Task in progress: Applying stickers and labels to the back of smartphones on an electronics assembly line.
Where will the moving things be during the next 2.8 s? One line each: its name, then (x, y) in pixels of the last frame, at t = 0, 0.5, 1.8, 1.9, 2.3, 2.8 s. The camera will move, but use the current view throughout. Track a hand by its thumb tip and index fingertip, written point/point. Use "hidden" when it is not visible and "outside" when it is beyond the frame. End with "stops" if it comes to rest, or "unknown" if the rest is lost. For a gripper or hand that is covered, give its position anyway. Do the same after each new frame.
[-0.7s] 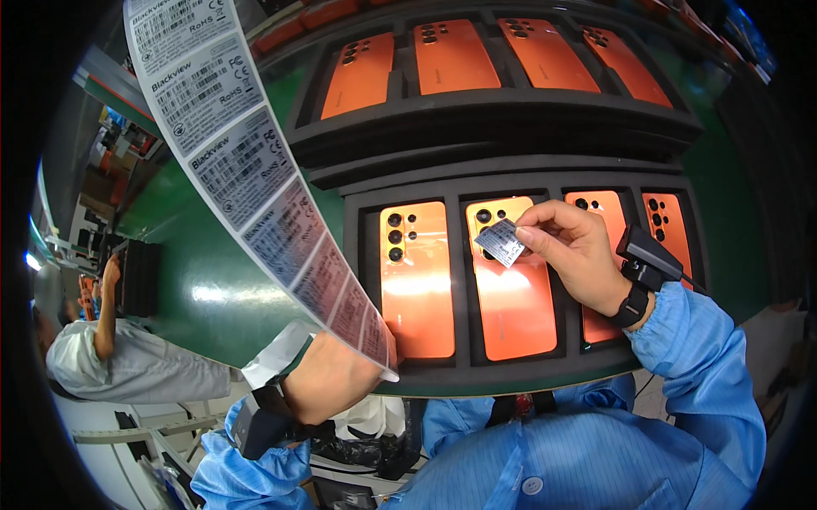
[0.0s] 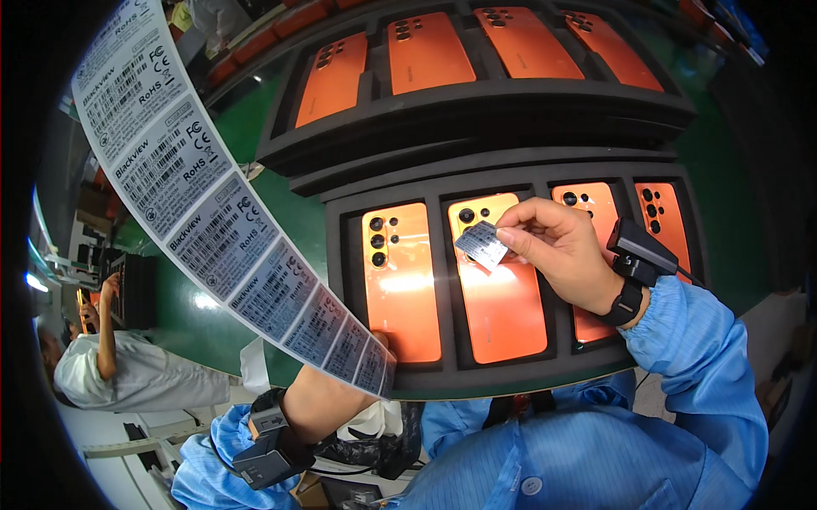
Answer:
long strip of barcode labels: (223, 236) (442, 112) (482, 140) (478, 135) (373, 138) (377, 130)
small gray barcode sticker: (483, 246) (483, 257) (490, 284) (490, 286) (406, 307) (402, 305)
clear protective phone film: (397, 241) (397, 241) (400, 250) (399, 246) (382, 226) (379, 230)
left hand: (375, 373)/(379, 357) (361, 305)/(355, 281) (376, 279)/(379, 260) (375, 259)/(375, 241) (341, 191)/(346, 197) (337, 191)/(344, 197)
right hand: (503, 235)/(496, 232) (500, 247)/(498, 242) (496, 273)/(501, 265) (496, 275)/(501, 267) (410, 298)/(419, 289) (404, 294)/(411, 288)

